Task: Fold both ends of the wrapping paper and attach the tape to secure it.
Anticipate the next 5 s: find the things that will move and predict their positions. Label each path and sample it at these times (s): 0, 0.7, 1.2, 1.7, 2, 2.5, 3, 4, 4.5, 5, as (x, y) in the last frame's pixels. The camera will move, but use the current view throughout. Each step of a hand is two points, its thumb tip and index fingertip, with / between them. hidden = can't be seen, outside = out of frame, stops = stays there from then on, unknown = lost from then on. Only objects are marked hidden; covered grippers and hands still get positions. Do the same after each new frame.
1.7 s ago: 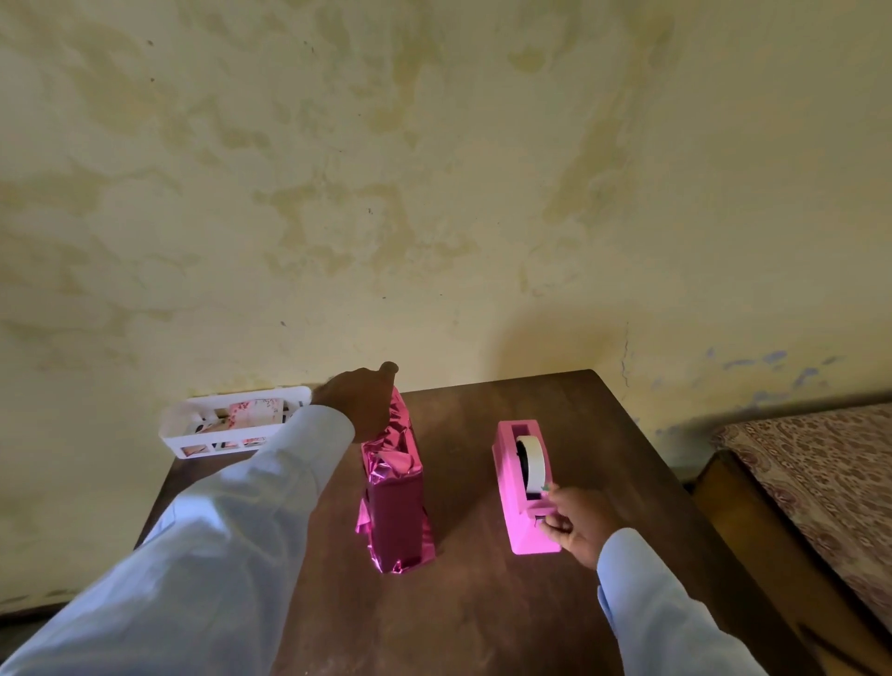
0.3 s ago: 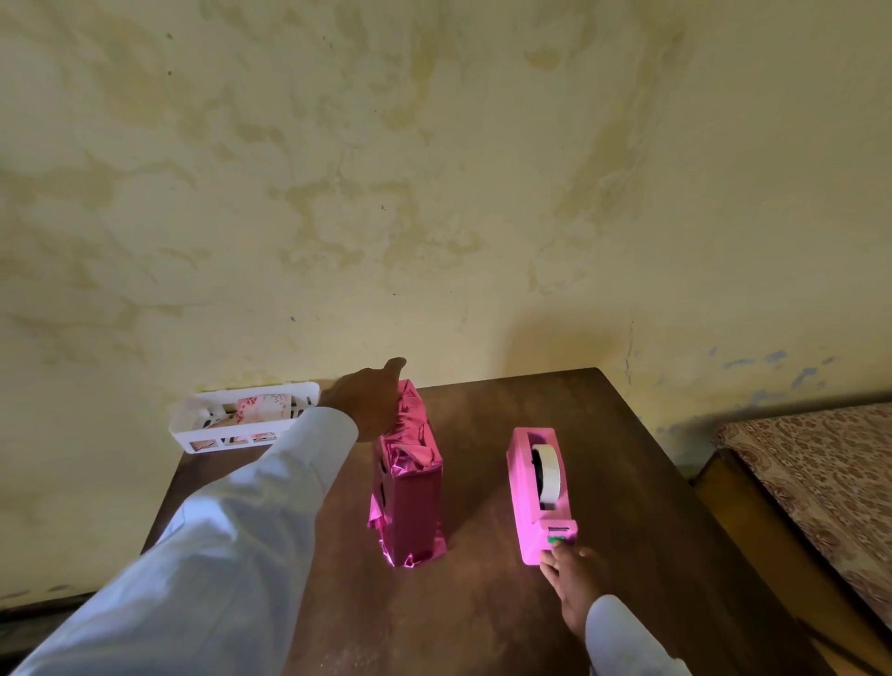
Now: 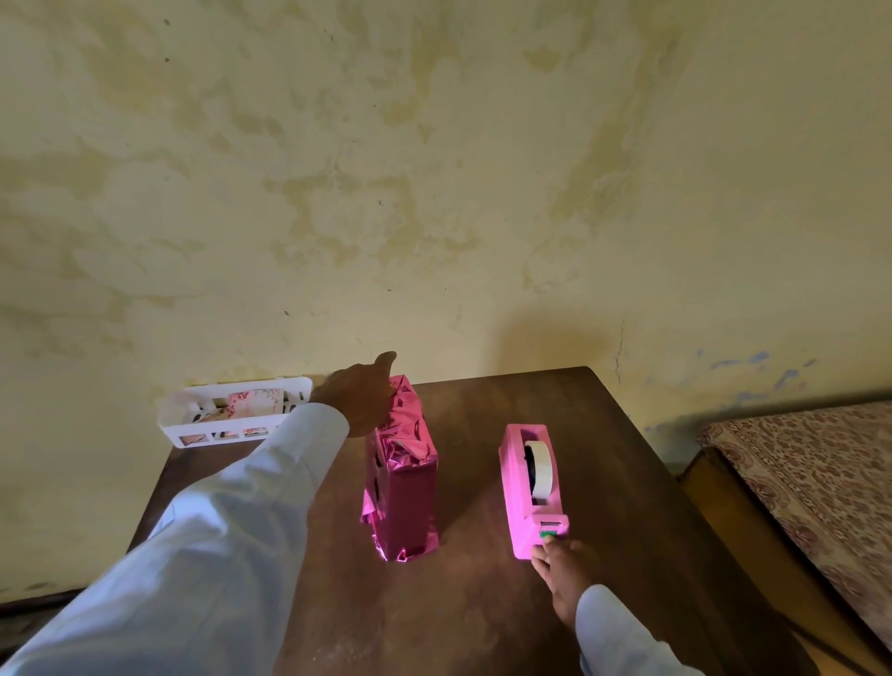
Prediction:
pink tape dispenser: (534, 489) (535, 427) stops
green piece of tape: (548, 535) (544, 560) (448, 381) (386, 365) hidden hidden hidden hidden (383, 397) (382, 397)
left hand: (371, 394)/(387, 346) (364, 395)/(381, 348) (360, 398)/(382, 343) (372, 401)/(367, 345) (369, 402)/(360, 349) (370, 403)/(355, 352) (370, 403)/(355, 356) (369, 400)/(359, 358) (370, 399)/(362, 358) (367, 400)/(370, 359)
right hand: (541, 539)/(532, 549) (570, 536)/(601, 551) (451, 392)/(445, 398) (393, 367)/(391, 384) (384, 379)/(393, 391) (385, 387)/(391, 393) (388, 388)/(390, 388) (393, 390)/(399, 389) (396, 402)/(409, 399) (391, 416)/(415, 413)

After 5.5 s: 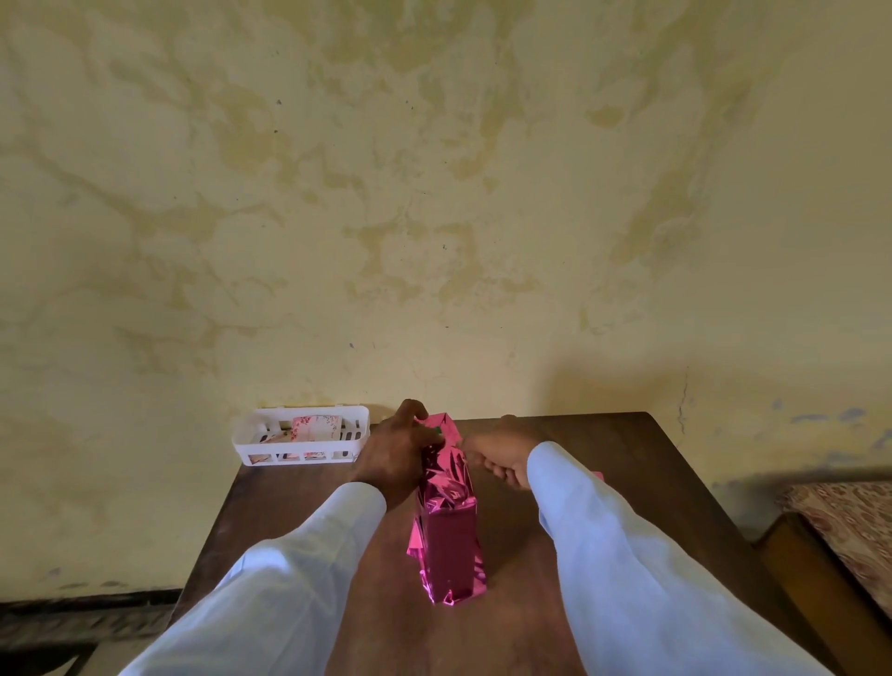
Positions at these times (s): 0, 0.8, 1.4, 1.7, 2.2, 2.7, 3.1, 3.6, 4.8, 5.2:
green piece of tape: (436, 432) (431, 432) (463, 490) (446, 489) (432, 488) stops
left hand: (428, 447)/(442, 435) (429, 425)/(427, 408) (452, 502)/(426, 515) (434, 476)/(414, 464) (419, 434)/(429, 423) (420, 433)/(428, 416) (419, 425)/(428, 407) (411, 403)/(443, 397) (412, 428)/(431, 403) (418, 413)/(428, 417)
right hand: (462, 442)/(481, 456) (434, 506)/(494, 465) (487, 434)/(475, 432) (473, 423)/(462, 405) (432, 416)/(434, 414) (444, 409)/(437, 414) (439, 413)/(436, 416) (448, 424)/(440, 421) (444, 415)/(448, 424) (433, 415)/(436, 416)

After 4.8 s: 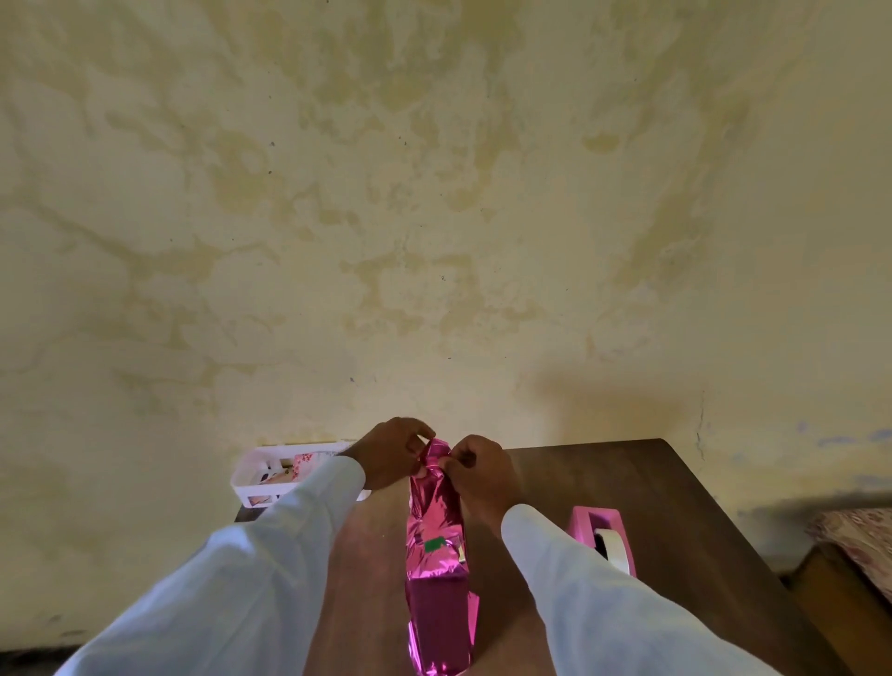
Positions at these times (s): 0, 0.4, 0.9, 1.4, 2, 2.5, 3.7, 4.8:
left hand: (413, 470)/(433, 442) (419, 454)/(429, 459) (424, 487)/(420, 461) (426, 461)/(438, 449) (415, 445)/(442, 452) (438, 440)/(443, 441) (430, 423)/(449, 435) (430, 438)/(445, 446)
right hand: (446, 456)/(450, 466) (435, 457)/(439, 456) (446, 448)/(444, 458) (438, 450)/(448, 445) (429, 471)/(428, 462) (424, 474)/(423, 462) (427, 478)/(427, 457) (440, 472)/(434, 471)

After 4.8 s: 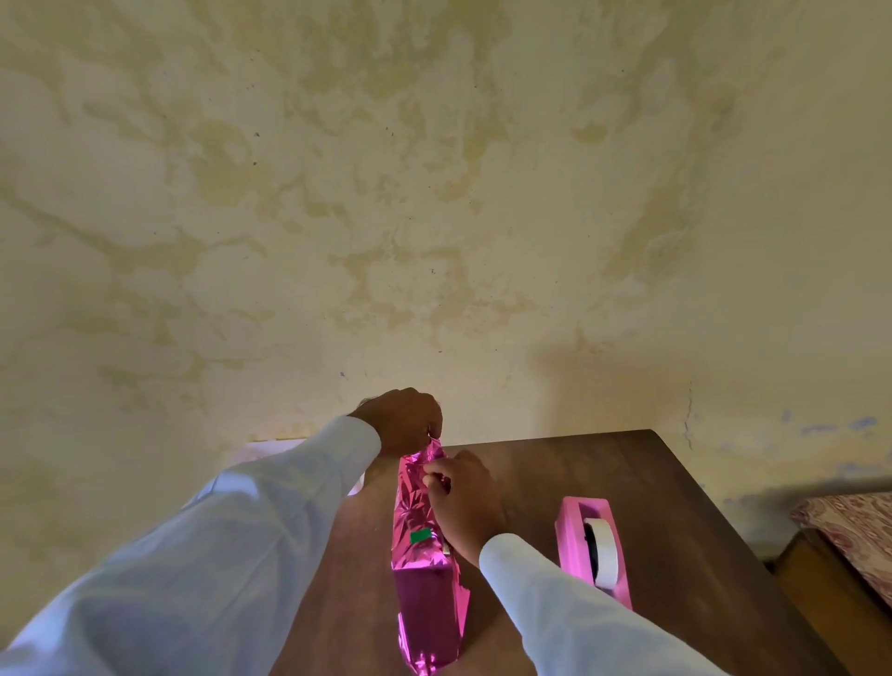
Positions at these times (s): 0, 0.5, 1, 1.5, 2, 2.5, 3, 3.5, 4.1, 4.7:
left hand: (420, 431)/(436, 439) (422, 436)/(437, 431) (427, 446)/(439, 420) (429, 437)/(435, 428) (422, 448)/(434, 441) (409, 464)/(424, 437) (412, 460)/(418, 423) (414, 471)/(423, 427) (399, 477)/(418, 425) (388, 476)/(414, 422)
right hand: (431, 465)/(424, 464) (425, 468)/(445, 440) (434, 450)/(433, 448) (435, 445)/(433, 454) (438, 450)/(432, 445) (444, 454)/(423, 450) (433, 471)/(417, 449) (432, 458)/(425, 465) (436, 471)/(427, 473) (428, 574)/(401, 480)

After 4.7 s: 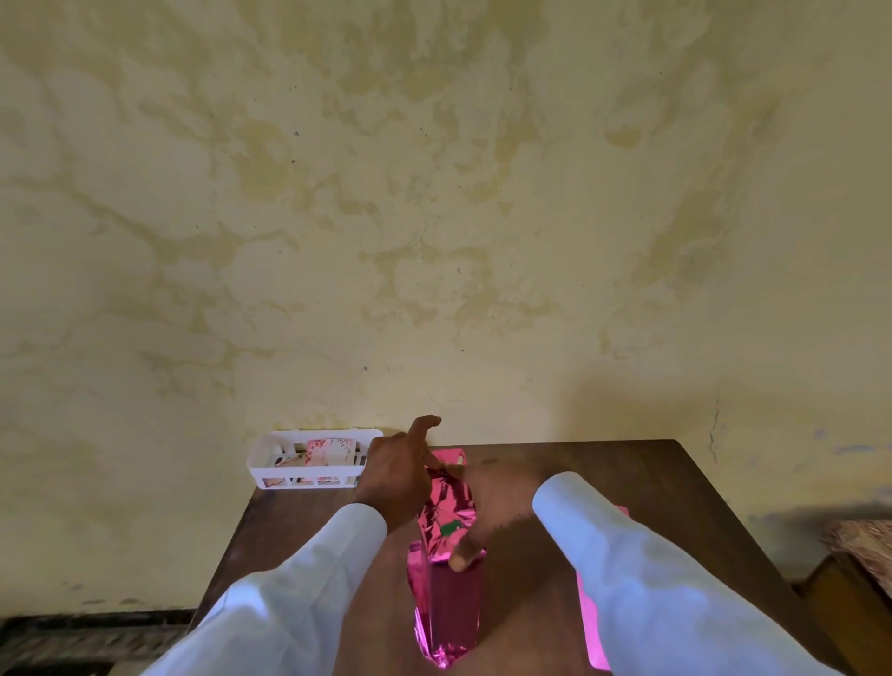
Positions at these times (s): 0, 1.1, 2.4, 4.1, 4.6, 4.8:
box wrapped in pink foil paper: (446, 556) (442, 535) (438, 542) (437, 539) (438, 534) (436, 528)
pink tape dispenser: (595, 613) (595, 613) (614, 595) (616, 615) stops
clear piece of tape: hidden hidden hidden (643, 673) outside (592, 582)
left hand: (409, 469)/(436, 417) (457, 551)/(471, 442) (451, 515)/(468, 441) (449, 521)/(469, 435) (448, 520)/(465, 433) (452, 527)/(462, 418)
right hand: (446, 566)/(422, 474) (509, 567)/(513, 488) (623, 613)/(626, 621) (634, 674)/outside outside (567, 570)/(559, 581)

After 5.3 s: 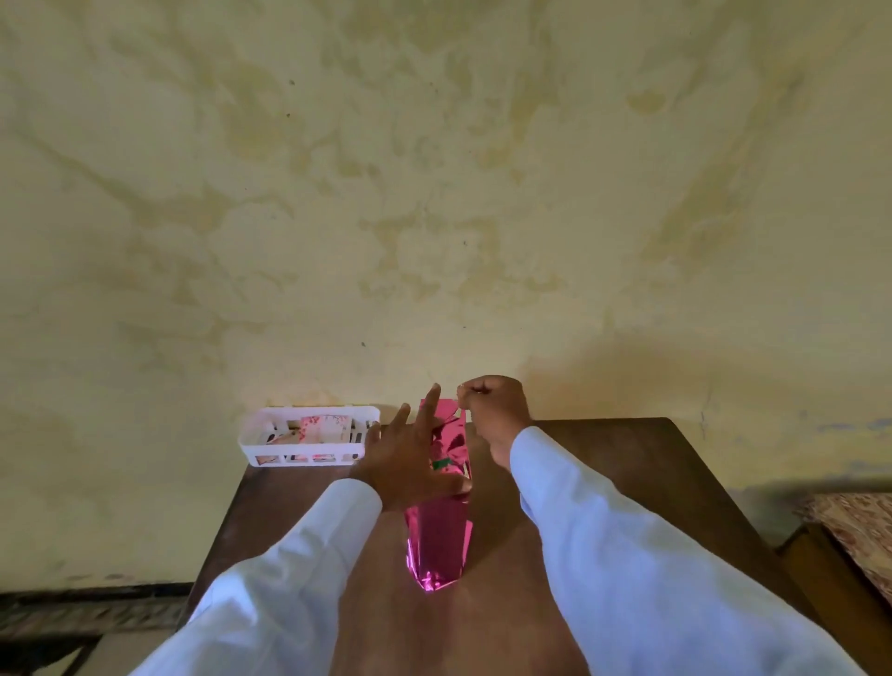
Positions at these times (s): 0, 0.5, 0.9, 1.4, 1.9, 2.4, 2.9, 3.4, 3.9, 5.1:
box wrapped in pink foil paper: (442, 499) (438, 498) (438, 497) (436, 498) (438, 500) (436, 499) (436, 497) (438, 495) (444, 496) (455, 457)
clear piece of tape: (463, 407) (447, 412) (442, 415) (445, 419) (454, 416) (452, 410) (452, 410) (452, 410) (452, 410) hidden
left hand: (467, 474)/(435, 378) (468, 482)/(427, 387) (468, 483)/(432, 398) (464, 485)/(426, 405) (469, 486)/(430, 402) (462, 485)/(430, 414) (461, 480)/(431, 401) (425, 448)/(431, 409) (418, 431)/(418, 404) (389, 469)/(361, 458)
right hand: (461, 394)/(453, 394) (446, 412)/(454, 396) (444, 413)/(446, 416) (441, 422)/(446, 421) (450, 433)/(460, 434) (471, 437)/(473, 445) (475, 445)/(473, 441) (459, 460)/(451, 468) (482, 448)/(472, 449) (507, 437)/(515, 428)

